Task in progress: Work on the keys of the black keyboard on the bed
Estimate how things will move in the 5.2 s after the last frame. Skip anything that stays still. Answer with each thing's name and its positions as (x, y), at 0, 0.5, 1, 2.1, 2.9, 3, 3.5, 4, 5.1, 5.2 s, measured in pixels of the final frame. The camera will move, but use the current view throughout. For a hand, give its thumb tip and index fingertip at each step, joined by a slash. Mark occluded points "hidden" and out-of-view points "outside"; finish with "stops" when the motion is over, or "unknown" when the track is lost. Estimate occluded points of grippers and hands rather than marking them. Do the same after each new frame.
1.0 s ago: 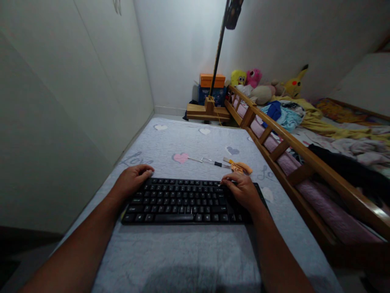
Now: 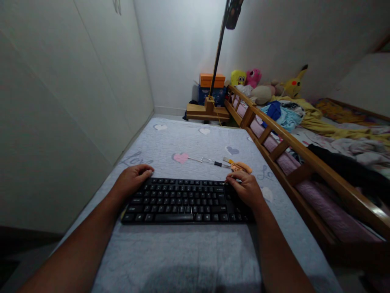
small thin cotton swab: (229, 181) (229, 179) (227, 178) (224, 180) (228, 180) (228, 180) (226, 178) (222, 180) (218, 178) (218, 178)
right hand: (229, 178)/(226, 181) (229, 179)/(226, 182) (228, 177)/(226, 180) (224, 179)/(222, 184) (228, 178)/(226, 182) (228, 178)/(226, 182) (226, 177)/(224, 179) (223, 178)/(221, 181) (219, 178)/(216, 180) (218, 178)/(215, 181)

